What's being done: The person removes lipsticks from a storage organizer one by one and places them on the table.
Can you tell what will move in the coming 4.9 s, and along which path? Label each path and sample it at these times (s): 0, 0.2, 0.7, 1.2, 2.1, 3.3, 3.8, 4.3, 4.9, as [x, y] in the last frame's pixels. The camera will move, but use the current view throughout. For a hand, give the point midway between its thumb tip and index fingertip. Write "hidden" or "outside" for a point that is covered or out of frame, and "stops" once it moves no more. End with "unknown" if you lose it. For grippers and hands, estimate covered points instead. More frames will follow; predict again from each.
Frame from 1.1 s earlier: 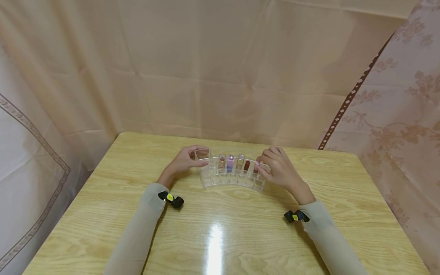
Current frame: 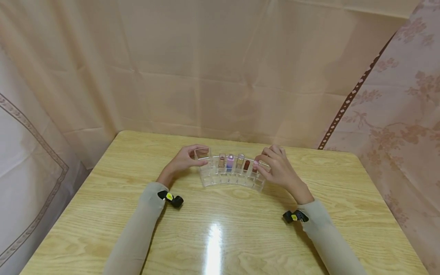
brown lipstick with pink cap: [256, 167] [256, 167] [256, 166] [256, 166] [256, 165] [267, 158] [272, 156] [276, 153] [279, 152]
right hand: [256, 164] [255, 164] [256, 163] [257, 163] [257, 161] [269, 153] [274, 151] [279, 149] [283, 148]

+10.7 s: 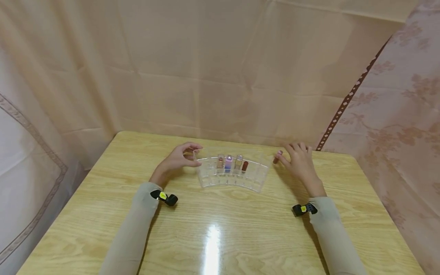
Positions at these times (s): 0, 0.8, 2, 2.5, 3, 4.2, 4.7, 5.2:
right hand: [280, 149] [272, 143] [246, 161] [248, 163] stops

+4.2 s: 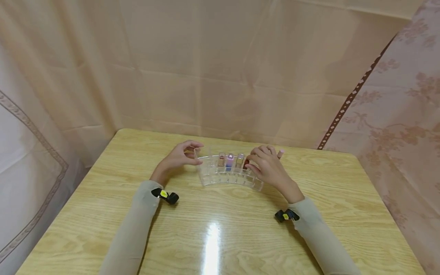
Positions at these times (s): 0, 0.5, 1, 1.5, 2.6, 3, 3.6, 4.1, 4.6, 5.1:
dark red lipstick: [246, 164] [245, 164] [246, 164] [246, 164] [246, 164] [248, 163] [249, 162] [251, 161] stops
right hand: [247, 163] [245, 164] [246, 164] [246, 163] [247, 163] [249, 161] [251, 160] [253, 159] stops

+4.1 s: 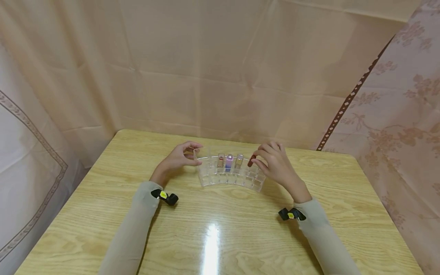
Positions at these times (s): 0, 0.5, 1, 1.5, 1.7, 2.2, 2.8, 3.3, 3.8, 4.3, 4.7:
dark red lipstick: [252, 161] [252, 160] [254, 160] [256, 159] [256, 158] [258, 157] [264, 155] [272, 151] [280, 148] [287, 146] [291, 146]
right hand: [254, 159] [254, 158] [256, 158] [257, 157] [258, 157] [260, 155] [266, 153] [274, 149] [283, 146] [290, 143] [294, 143]

